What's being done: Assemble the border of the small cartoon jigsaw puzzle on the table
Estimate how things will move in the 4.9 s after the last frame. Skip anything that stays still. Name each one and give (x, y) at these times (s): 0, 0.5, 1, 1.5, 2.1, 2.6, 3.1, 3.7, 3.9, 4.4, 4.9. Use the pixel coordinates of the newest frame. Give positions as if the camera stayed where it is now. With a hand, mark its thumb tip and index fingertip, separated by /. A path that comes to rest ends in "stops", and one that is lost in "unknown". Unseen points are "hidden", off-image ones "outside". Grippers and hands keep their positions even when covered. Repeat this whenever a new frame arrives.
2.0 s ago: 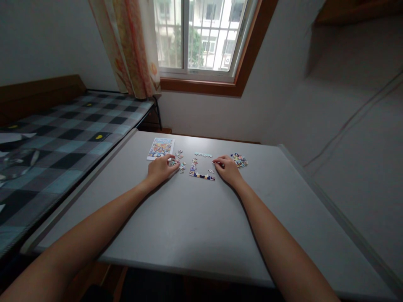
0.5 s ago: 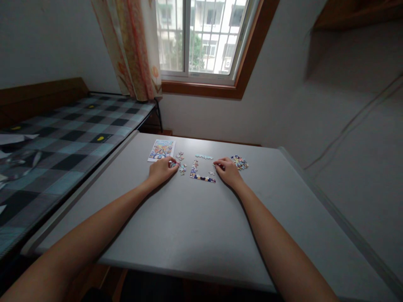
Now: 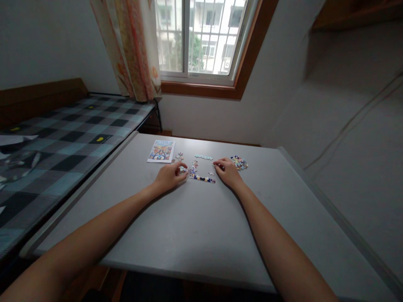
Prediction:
purple and white puzzle piece: (187, 170) (192, 177) (192, 174) (210, 172) (213, 175) stops
left hand: (186, 173)/(185, 170) (191, 182)/(193, 178) (190, 181)/(193, 176) (191, 181)/(194, 177) (194, 189)/(199, 184) stops
right hand: (216, 165)/(212, 165) (203, 168)/(199, 166) (194, 175)/(190, 172) (211, 174)/(209, 173) (213, 177)/(213, 176) (213, 177)/(212, 177) (213, 177)/(212, 177) (214, 175)/(212, 175) (215, 173)/(212, 174) (212, 177)/(215, 177) (213, 176)/(216, 177)

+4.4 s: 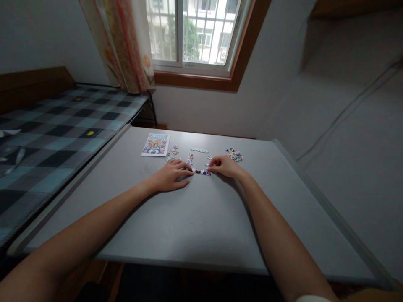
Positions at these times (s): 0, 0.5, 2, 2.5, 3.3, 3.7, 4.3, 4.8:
right hand: (208, 169)/(211, 170) (208, 168)/(211, 169) (210, 167)/(210, 168) (208, 167)/(208, 167) (207, 166)/(208, 167) (206, 167)/(209, 167) (209, 166)/(210, 167) (213, 158)/(212, 163)

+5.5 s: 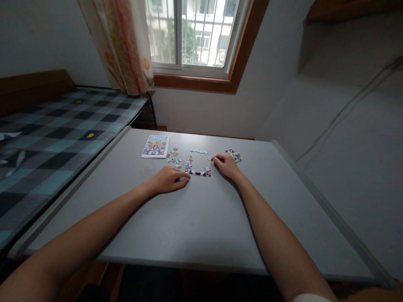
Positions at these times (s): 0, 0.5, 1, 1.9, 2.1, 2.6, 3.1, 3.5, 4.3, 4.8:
left hand: (187, 181)/(190, 180) (183, 172)/(187, 166) (163, 155)/(164, 149) (178, 169)/(177, 166) (178, 168)/(177, 167) (179, 169)/(177, 168) (180, 170)/(179, 170) (175, 163)/(174, 159) (171, 160)/(167, 157) (176, 163)/(172, 160)

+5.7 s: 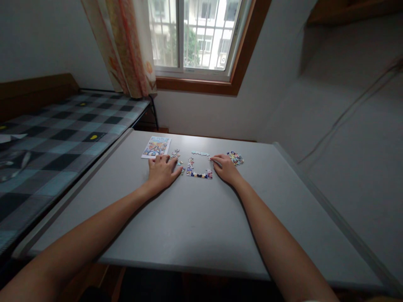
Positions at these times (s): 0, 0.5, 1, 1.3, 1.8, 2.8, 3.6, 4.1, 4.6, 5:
pastel puzzle piece: hidden hidden hidden hidden (176, 157) (176, 159) (184, 160) (191, 162) (209, 164) (209, 165)
left hand: (181, 167)/(177, 159) (173, 160)/(170, 155) (173, 161)/(171, 158) (173, 160)/(170, 159) (173, 160)/(169, 159) (175, 162)/(174, 160) (183, 163)/(184, 161) (189, 168)/(188, 163) (190, 180)/(193, 178) (189, 179)/(193, 178)
right hand: (214, 163)/(208, 161) (214, 163)/(208, 162) (214, 163)/(208, 162) (214, 163)/(208, 162) (214, 163)/(208, 162) (213, 163)/(208, 161) (208, 160)/(204, 158) (197, 164)/(194, 160) (211, 164)/(209, 165) (211, 165)/(209, 166)

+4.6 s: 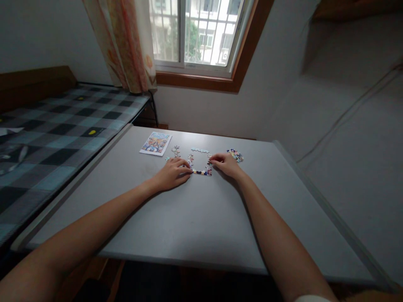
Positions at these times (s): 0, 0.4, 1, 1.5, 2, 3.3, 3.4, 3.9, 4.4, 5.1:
left hand: (189, 176)/(193, 174) (189, 176)/(193, 175) (190, 176)/(194, 175) (189, 176)/(193, 175) (189, 176)/(193, 175) (189, 176)/(193, 175) (189, 176)/(193, 174) (189, 176)/(194, 175) (189, 176)/(194, 175) (186, 168)/(190, 164)

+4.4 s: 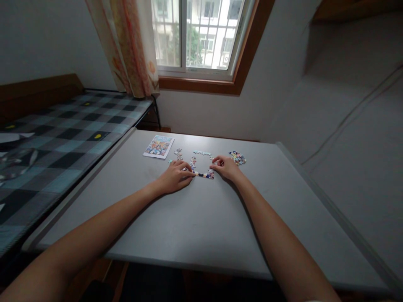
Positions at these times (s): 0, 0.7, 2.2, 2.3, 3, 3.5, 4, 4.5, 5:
pale blue puzzle piece: hidden hidden (174, 157) (175, 158) (176, 158) (192, 168) (214, 160) (210, 163) (211, 163)
left hand: (192, 178)/(196, 177) (188, 171)/(192, 167) (174, 160)/(174, 159) (175, 160)/(174, 159) (174, 159)/(174, 159) (194, 169)/(191, 170) (194, 180)/(199, 174) (195, 186)/(203, 178) (195, 186)/(202, 178)
right hand: (210, 167)/(212, 164) (214, 162)/(214, 163) (215, 162)/(214, 163) (215, 162)/(214, 163) (214, 161)/(213, 163) (192, 170)/(191, 169) (215, 159)/(215, 160) (212, 164)/(210, 164) (213, 163)/(211, 163)

